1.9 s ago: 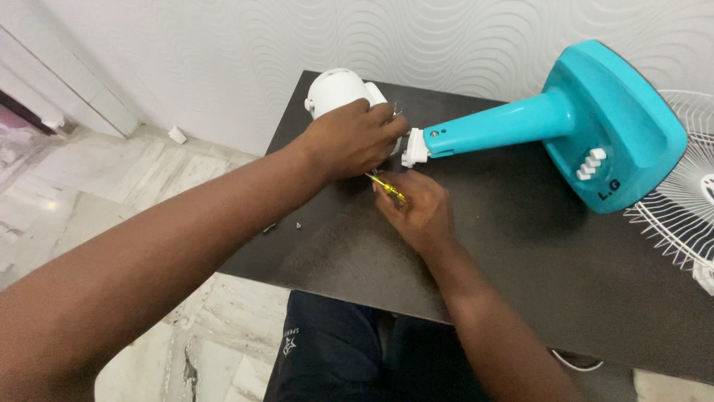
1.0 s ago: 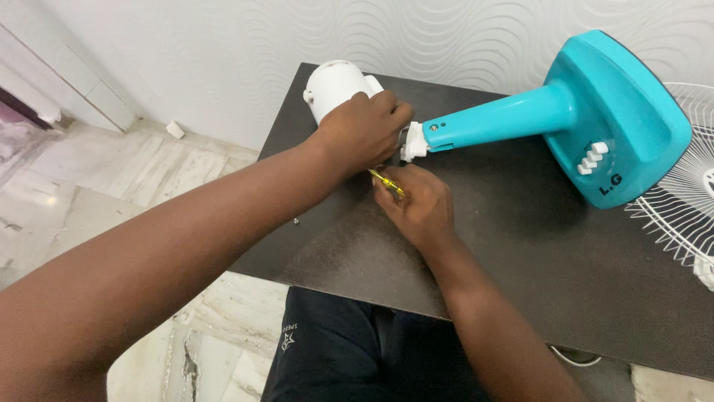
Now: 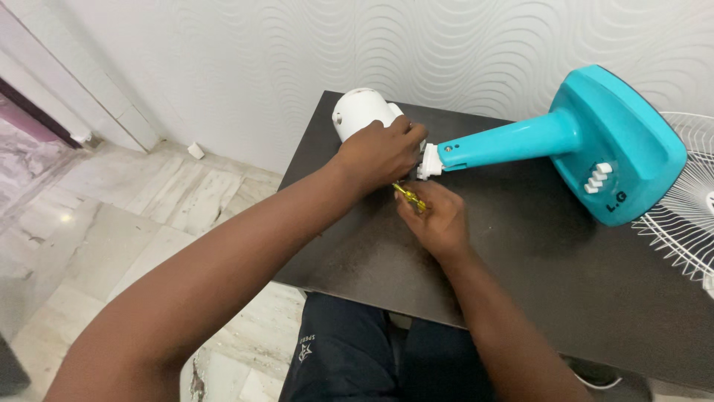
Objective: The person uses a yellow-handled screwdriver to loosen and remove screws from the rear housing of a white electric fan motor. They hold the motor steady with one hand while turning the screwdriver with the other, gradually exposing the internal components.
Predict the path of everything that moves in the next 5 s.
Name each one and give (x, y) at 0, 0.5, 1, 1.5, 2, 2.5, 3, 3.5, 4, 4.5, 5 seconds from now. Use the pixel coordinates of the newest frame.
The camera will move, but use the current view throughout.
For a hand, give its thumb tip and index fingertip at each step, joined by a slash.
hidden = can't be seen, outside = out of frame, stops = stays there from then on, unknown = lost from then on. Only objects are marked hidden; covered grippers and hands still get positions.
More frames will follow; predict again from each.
white fan motor: (367, 116) (376, 125) (374, 126) stops
left hand: (402, 160)/(402, 147) (387, 153)/(390, 144) (393, 152)/(380, 152) (394, 150)/(381, 151) (389, 154)/(378, 153) (395, 161)/(384, 163) (385, 163)/(374, 167) (374, 162)/(367, 164) (356, 161)/(351, 158) (376, 166)/(355, 159) (377, 165)/(357, 161)

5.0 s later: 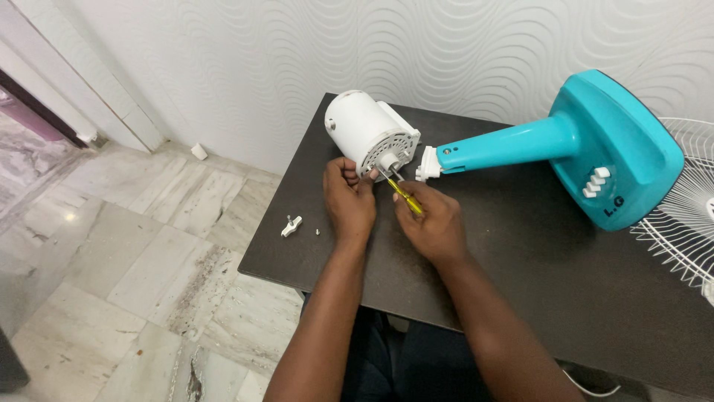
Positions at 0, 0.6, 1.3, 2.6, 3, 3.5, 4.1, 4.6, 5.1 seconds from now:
right hand: (396, 196)/(403, 184) (396, 193)/(400, 179) (404, 182)/(405, 170) (395, 191)/(403, 169) (399, 190)/(406, 169) (399, 190)/(406, 168) (397, 191)/(401, 168) (399, 190)/(407, 170) (400, 189)/(409, 170)

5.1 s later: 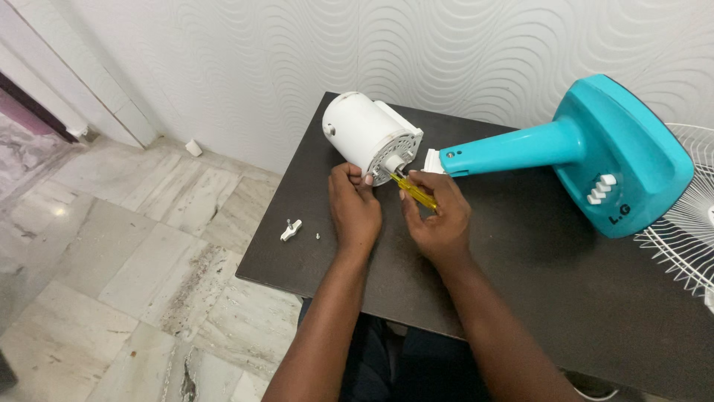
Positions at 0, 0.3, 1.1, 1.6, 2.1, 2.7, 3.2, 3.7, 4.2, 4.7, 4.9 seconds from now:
yellow-handled screwdriver: (408, 188) (416, 183) (425, 153) (420, 158) (412, 165) (421, 158) (419, 159) (436, 164) (432, 165) (417, 184) (415, 183)
left hand: (367, 177)/(360, 172) (368, 176)/(358, 170) (365, 177)/(356, 169) (365, 176)/(356, 169) (368, 175)/(359, 170) (367, 178)/(358, 171) (367, 178)/(359, 172) (356, 175)/(345, 169) stops
right hand: (403, 193)/(413, 174) (410, 190)/(425, 170) (427, 152)/(433, 138) (412, 158)/(423, 148) (395, 167)/(395, 161) (410, 158)/(405, 150) (407, 159)/(401, 151) (427, 156)/(429, 158) (420, 159)/(421, 161) (412, 182)/(417, 176) (410, 185)/(417, 178)

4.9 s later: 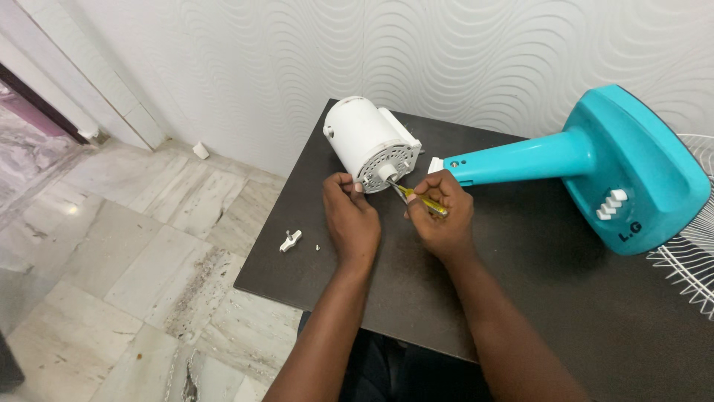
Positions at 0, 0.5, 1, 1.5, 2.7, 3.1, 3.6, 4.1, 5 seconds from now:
yellow-handled screwdriver: (417, 197) (415, 199) (406, 200) (405, 200) (401, 201) (400, 204) (401, 205) (398, 203) (395, 207)
left hand: (357, 185)/(349, 179) (360, 188)/(352, 181) (358, 188)/(350, 177) (358, 188)/(351, 180) (363, 190)/(353, 183) (362, 192)/(354, 185) (360, 190)/(352, 184) (361, 190)/(352, 183) (371, 183)/(373, 199)
right hand: (413, 198)/(420, 192) (415, 196)/(420, 192) (411, 198)/(408, 195) (409, 197)/(408, 194) (409, 198)/(411, 196) (401, 203)/(412, 225) (395, 205)/(408, 211) (393, 202)/(405, 207) (392, 212)/(395, 200)

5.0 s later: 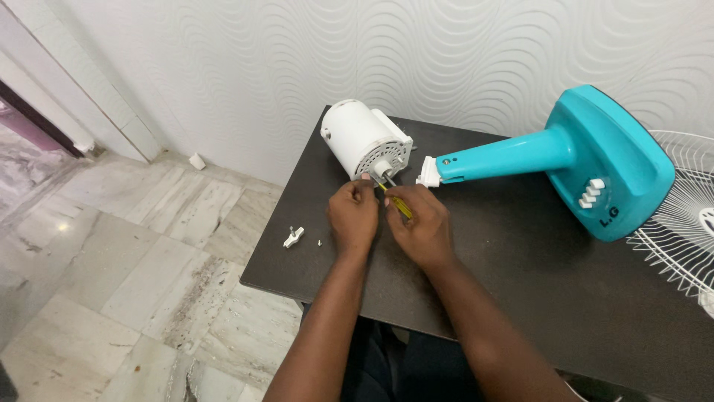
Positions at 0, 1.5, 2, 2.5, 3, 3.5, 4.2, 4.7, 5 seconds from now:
yellow-handled screwdriver: (392, 198) (389, 197) (388, 194) (412, 181) (406, 184) (415, 179) (401, 188) (404, 191) (400, 194)
left hand: (368, 177)/(370, 193) (364, 179)/(367, 193) (363, 181)/(367, 196) (364, 181)/(364, 194) (369, 184)/(352, 179) (360, 179)/(352, 178) (360, 189)/(355, 187) (370, 189)/(357, 181) (369, 180)/(365, 173)
right hand: (389, 203)/(391, 191) (388, 200)/(398, 172) (390, 197)/(398, 172) (407, 186)/(414, 168) (398, 188)/(408, 197) (401, 188)/(401, 199) (392, 192)/(403, 202) stops

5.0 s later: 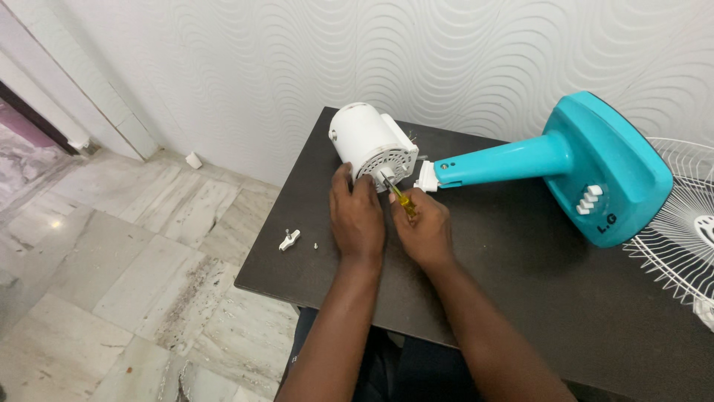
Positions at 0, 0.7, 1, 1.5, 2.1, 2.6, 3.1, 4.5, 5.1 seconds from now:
yellow-handled screwdriver: (402, 198) (402, 195) (404, 195) (409, 194) (405, 194) (403, 196) (405, 197) (412, 187) (425, 181)
small metal screw: hidden hidden hidden hidden hidden (314, 248) (314, 248) (331, 230) (331, 230)
left hand: (370, 183)/(367, 176) (372, 180)/(366, 177) (368, 188)/(362, 176) (383, 212)/(379, 209) (355, 253)/(359, 241) (322, 261)/(310, 245) (319, 259)/(306, 244) (401, 154)/(379, 143) (391, 164)/(358, 148)
right hand: (392, 197)/(401, 204) (392, 195)/(402, 205) (394, 193)/(403, 201) (399, 194)/(409, 205) (396, 198)/(406, 210) (394, 197)/(407, 211) (394, 200)/(404, 214) (402, 189)/(409, 207) (407, 185)/(416, 189)

